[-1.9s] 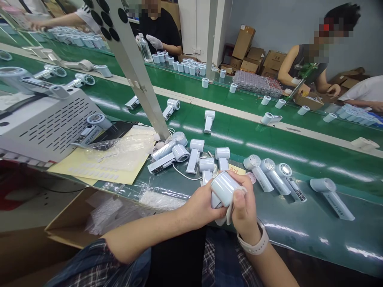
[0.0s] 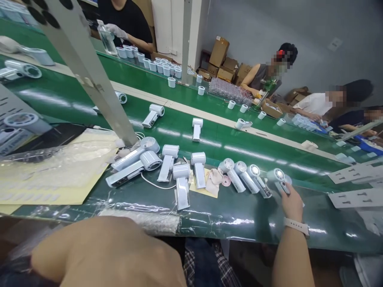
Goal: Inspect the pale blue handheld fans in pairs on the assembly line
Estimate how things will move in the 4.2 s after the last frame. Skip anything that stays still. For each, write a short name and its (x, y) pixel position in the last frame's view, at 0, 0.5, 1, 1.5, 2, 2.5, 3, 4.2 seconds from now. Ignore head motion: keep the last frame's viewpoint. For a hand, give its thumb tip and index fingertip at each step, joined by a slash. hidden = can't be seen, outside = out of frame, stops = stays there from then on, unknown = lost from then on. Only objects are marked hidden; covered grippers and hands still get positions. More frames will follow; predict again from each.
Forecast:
pale blue handheld fan: (153, 115) (153, 115) (178, 117) (202, 122) (118, 158) (122, 157) (146, 159) (151, 159)
pale blue handheld fan: (197, 128) (197, 128) (197, 128) (210, 128) (148, 149) (150, 148) (166, 153) (166, 149)
pale blue handheld fan: (181, 184) (181, 184) (181, 184) (181, 184) (181, 184) (175, 195) (160, 200) (160, 200)
right hand: (282, 186)/(281, 182) (243, 168)/(242, 166) (196, 183)/(190, 181) (190, 190)/(184, 190) (186, 155)/(184, 156) (190, 188)/(187, 185) (165, 195)/(171, 201) (186, 190)/(184, 195)

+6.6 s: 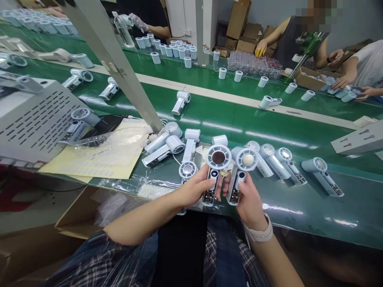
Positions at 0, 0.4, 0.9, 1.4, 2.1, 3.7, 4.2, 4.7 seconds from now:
pale blue handheld fan: (215, 171) (214, 171) (213, 169) (213, 172) (210, 175) (190, 157) (168, 151) (181, 151)
pale blue handheld fan: hidden (241, 173) (243, 173) (241, 178) (245, 184) (300, 199) (304, 200) (308, 200)
left hand: (218, 181)/(221, 174) (218, 180)/(219, 178) (216, 180)/(221, 174) (212, 174)/(212, 166) (217, 189)/(218, 182) (191, 197)/(169, 137) (161, 162)/(142, 117) (178, 151)/(174, 128)

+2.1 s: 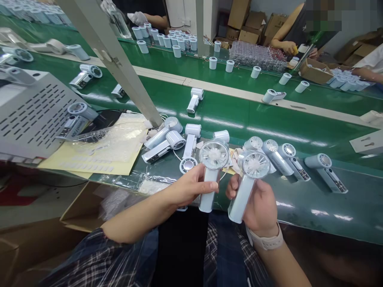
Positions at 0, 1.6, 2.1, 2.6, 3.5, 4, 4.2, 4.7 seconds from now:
pale blue handheld fan: (211, 171) (191, 153) (166, 146) (182, 147) (288, 164) (337, 172) stops
pale blue handheld fan: (248, 181) (307, 199) (312, 199) (318, 199) (359, 182) stops
pale blue handheld fan: (187, 174) (187, 174) (187, 174) (187, 174) (190, 181) (170, 178) (173, 158) (183, 147)
pale blue handheld fan: (195, 100) (195, 100) (195, 100) (195, 100) (195, 100) (211, 97) (158, 86) (194, 140)
left hand: (220, 186)/(220, 179) (193, 196)/(168, 131) (159, 158)/(138, 109) (179, 146)/(174, 122) (197, 180)/(192, 156) (171, 181)/(179, 176) (166, 159)/(183, 161) (164, 141)/(190, 147)
right hand: (254, 175)/(241, 184) (302, 209)/(300, 186) unknown

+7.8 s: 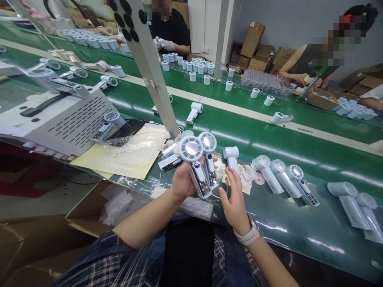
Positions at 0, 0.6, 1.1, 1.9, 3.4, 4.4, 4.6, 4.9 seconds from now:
pale blue handheld fan: (195, 163) (213, 167) (215, 168) (210, 169) (223, 175) (225, 178) (227, 175) (232, 177)
pale blue handheld fan: (209, 155) (263, 175) (252, 176) (246, 182) (252, 184) (249, 187) (252, 189) (256, 185)
left hand: (188, 164)/(205, 167) (216, 184)/(216, 173) (216, 188)/(218, 171) (214, 181)/(215, 171) (229, 192)/(222, 173) (221, 186)/(226, 179) (223, 186)/(228, 174) (226, 191)/(226, 174)
right hand: (219, 186)/(219, 176) (250, 184)/(248, 177) (243, 187)/(242, 179) (241, 189)/(238, 182) (257, 185)/(241, 181) (255, 179)/(241, 184) (256, 184)/(247, 180) (263, 184)/(259, 173)

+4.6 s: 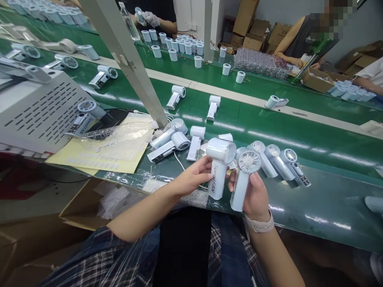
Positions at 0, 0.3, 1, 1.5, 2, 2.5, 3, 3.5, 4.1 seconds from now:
pale blue handheld fan: (220, 163) (225, 165) (225, 169) (214, 187) (222, 182) (233, 177) (342, 189) (349, 193) (349, 193)
pale blue handheld fan: (245, 175) (249, 171) (245, 174) (242, 189) (297, 223) (242, 197) (366, 199) (373, 206) (373, 206)
pale blue handheld fan: (195, 142) (195, 142) (195, 142) (195, 142) (195, 142) (195, 142) (195, 142) (194, 129) (139, 124)
pale blue handheld fan: (213, 107) (213, 107) (213, 107) (213, 107) (213, 107) (213, 107) (213, 107) (233, 107) (190, 137)
left hand: (216, 175)/(221, 162) (219, 179)/(220, 162) (221, 169)/(218, 165) (215, 185)/(222, 174) unknown
right hand: (251, 171)/(241, 167) (258, 170)/(254, 159) (248, 170)/(242, 165) (231, 196)/(237, 172) (285, 200)/(299, 166) (240, 181)/(236, 155) (337, 184)/(358, 179) (241, 122)/(245, 116) (216, 158)/(209, 147)

